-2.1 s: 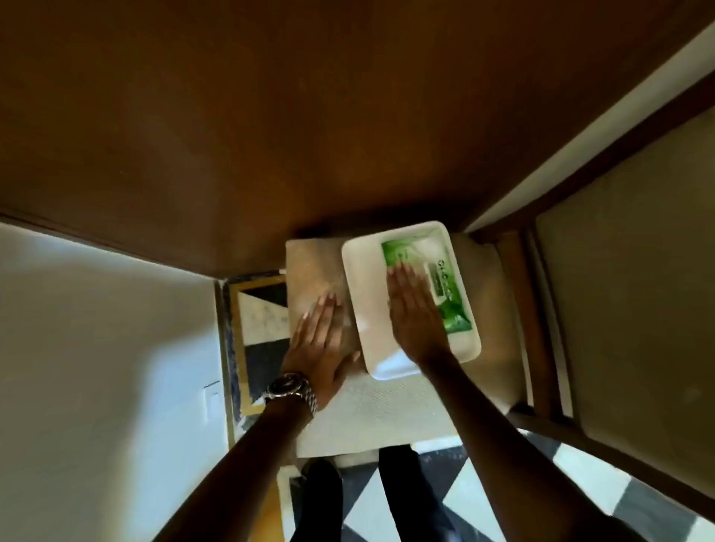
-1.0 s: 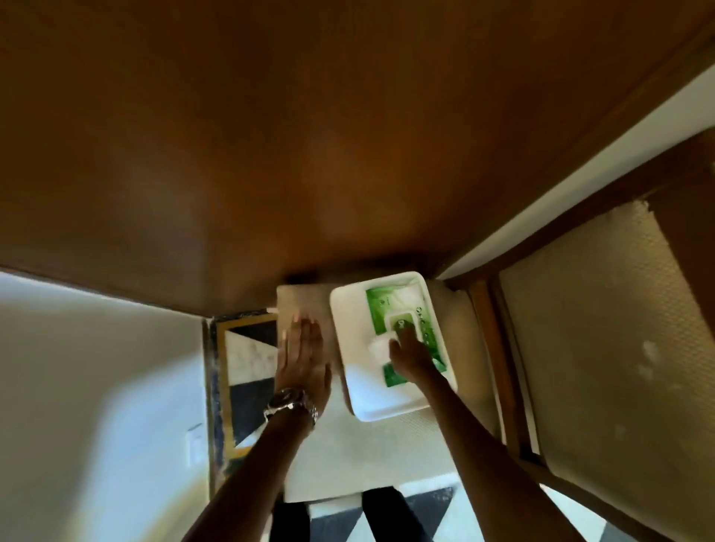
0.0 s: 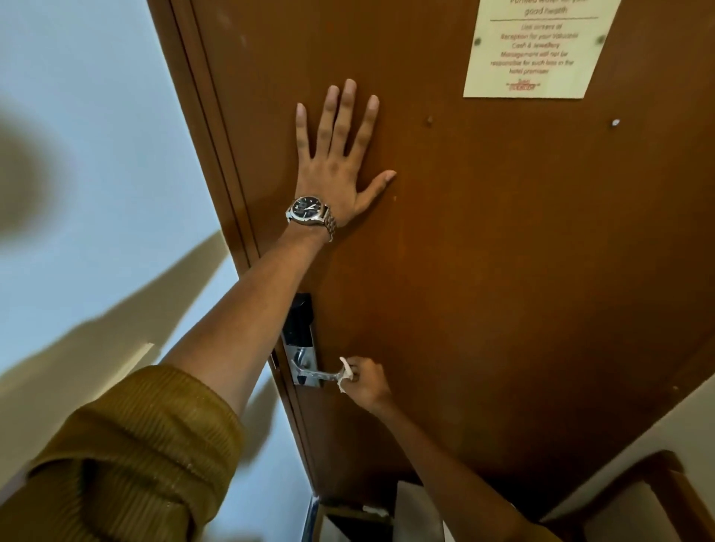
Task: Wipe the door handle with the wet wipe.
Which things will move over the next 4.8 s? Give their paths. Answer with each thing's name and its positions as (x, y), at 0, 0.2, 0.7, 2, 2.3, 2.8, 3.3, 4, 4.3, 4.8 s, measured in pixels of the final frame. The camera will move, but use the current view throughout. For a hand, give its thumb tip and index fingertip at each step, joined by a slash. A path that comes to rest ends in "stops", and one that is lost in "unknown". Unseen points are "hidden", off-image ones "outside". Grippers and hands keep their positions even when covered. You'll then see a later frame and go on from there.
white wet wipe: (345, 373) (340, 374) (304, 379) (296, 372) (331, 376) (332, 377) (291, 372) (338, 373) (342, 368) (302, 373)
right hand: (345, 382)/(344, 363) (347, 377)/(343, 367) (324, 385)/(315, 370) (290, 383)/(293, 373) (330, 381)/(336, 376) (344, 385)/(330, 364) (310, 379)/(307, 368) (350, 380)/(339, 356) (343, 382)/(344, 367) (292, 389)/(293, 376)

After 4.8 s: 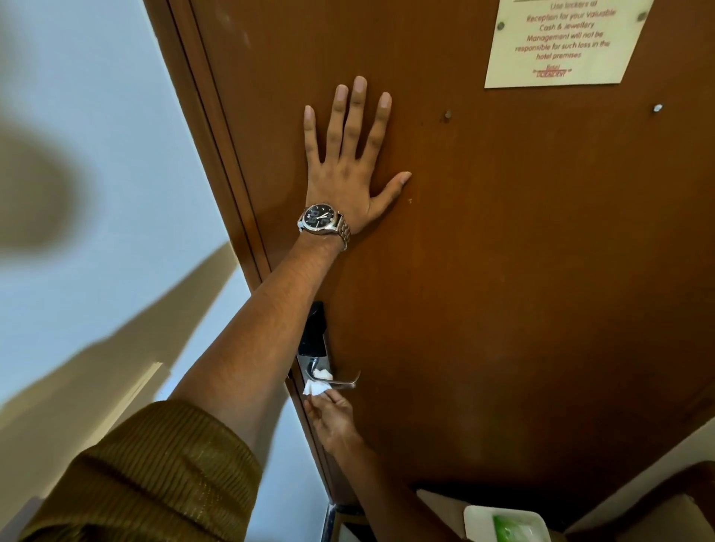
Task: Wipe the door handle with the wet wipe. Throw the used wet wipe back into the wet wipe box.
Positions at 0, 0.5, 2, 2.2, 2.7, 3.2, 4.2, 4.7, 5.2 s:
white wet wipe: (317, 383) (357, 380) (357, 381) (358, 383) (314, 384) (357, 383) (420, 412) (481, 505) outside
left hand: (405, 163)/(371, 98) (405, 161)/(369, 98) (406, 162)/(373, 97) (407, 164)/(375, 97) (407, 165)/(375, 99) (405, 165)/(374, 98) (427, 304)/(404, 268) (477, 504)/(477, 506) outside/(480, 539)
right hand: (308, 401)/(308, 386) (355, 392)/(360, 379) (362, 389)/(362, 371) (357, 396)/(353, 390) (305, 399)/(301, 389) (360, 391)/(360, 378) (424, 410)/(436, 424) (485, 518)/(491, 514) outside

